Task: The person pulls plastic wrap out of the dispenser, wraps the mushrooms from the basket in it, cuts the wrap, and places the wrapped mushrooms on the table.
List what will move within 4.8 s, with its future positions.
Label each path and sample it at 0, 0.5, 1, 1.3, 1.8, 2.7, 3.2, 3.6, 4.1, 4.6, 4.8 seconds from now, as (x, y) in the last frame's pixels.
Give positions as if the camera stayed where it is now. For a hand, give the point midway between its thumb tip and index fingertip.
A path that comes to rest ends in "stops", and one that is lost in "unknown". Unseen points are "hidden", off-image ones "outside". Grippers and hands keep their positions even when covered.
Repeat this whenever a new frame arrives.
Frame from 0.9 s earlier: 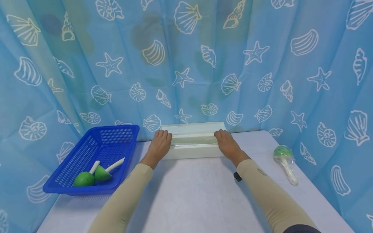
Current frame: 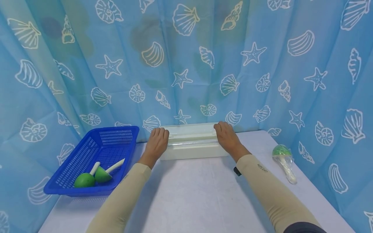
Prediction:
clear plastic wrap sheet: (192, 139) (194, 139) (194, 137) (193, 135) (194, 133) (193, 132) (192, 130) (192, 128) (193, 128) (193, 125) (193, 125)
left hand: (168, 134) (170, 135) (169, 130) (168, 127) (170, 123) (168, 120) (165, 117) (168, 112) (170, 110) (168, 108) (167, 107)
right hand: (220, 128) (224, 133) (223, 126) (223, 122) (224, 125) (222, 118) (220, 113) (221, 113) (220, 115) (222, 108) (223, 107)

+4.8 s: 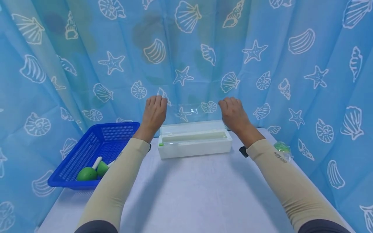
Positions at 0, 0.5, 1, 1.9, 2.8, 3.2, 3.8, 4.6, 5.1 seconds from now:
clear plastic wrap sheet: (194, 122) (193, 120) (193, 123) (192, 118) (191, 114) (191, 113) (193, 129) (202, 183) (199, 182)
left hand: (169, 103) (166, 100) (167, 103) (162, 92) (157, 87) (157, 85) (152, 115) (173, 204) (179, 231)
right hand: (223, 104) (225, 101) (223, 104) (225, 94) (226, 83) (228, 81) (234, 118) (244, 201) (238, 219)

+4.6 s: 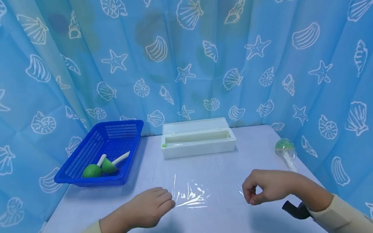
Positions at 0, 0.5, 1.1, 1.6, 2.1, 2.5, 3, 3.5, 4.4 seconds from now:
clear plastic wrap sheet: (203, 178) (201, 179) (197, 170) stops
left hand: (176, 201) (182, 228) (174, 187) (164, 144) (165, 139) stops
right hand: (248, 199) (241, 217) (239, 167) (233, 134) (227, 135) stops

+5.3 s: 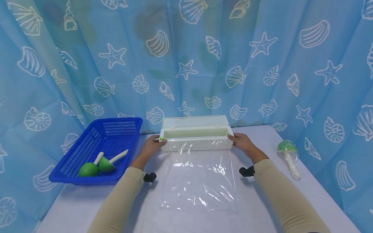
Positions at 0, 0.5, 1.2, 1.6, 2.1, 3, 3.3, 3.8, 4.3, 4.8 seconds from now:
green-capped toy mushroom: (111, 162) (111, 162) (111, 162) (111, 162) (111, 162) (111, 150) (110, 142) (128, 133) (151, 140) (170, 151)
left hand: (167, 138) (166, 140) (151, 136) (129, 139) (129, 148) (124, 144) (125, 134) (142, 127) (164, 136) (183, 147)
right hand: (229, 134) (231, 136) (234, 129) (232, 127) stops

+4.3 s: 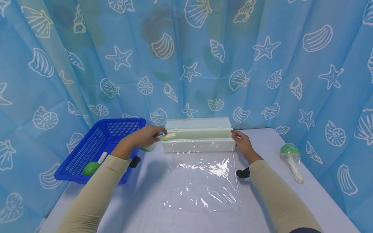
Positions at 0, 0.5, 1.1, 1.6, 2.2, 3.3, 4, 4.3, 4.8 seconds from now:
green-capped toy mushroom: (155, 140) (174, 152) (189, 165) (194, 175) stops
left hand: (168, 136) (186, 148) (201, 163) (207, 172) (207, 175) (168, 195) (169, 198) (173, 200) (170, 197)

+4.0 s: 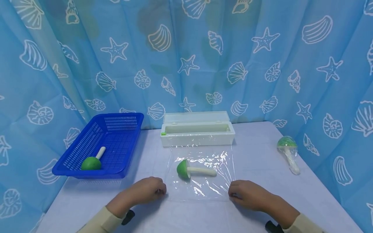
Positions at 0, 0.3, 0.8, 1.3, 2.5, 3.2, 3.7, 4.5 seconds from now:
clear plastic wrap sheet: (200, 170) (201, 169) (200, 168) (199, 164) (199, 156) (200, 156) stops
green-capped toy mushroom: (194, 171) (194, 171) (194, 171) (194, 171) (195, 162) (195, 160) (195, 160) (193, 157)
left hand: (168, 192) (172, 194) (169, 191) (169, 178) (175, 149) (177, 151) (175, 155) (174, 156)
right hand: (231, 196) (231, 193) (234, 189) (233, 180) (227, 155) (228, 154) (227, 155) (224, 160)

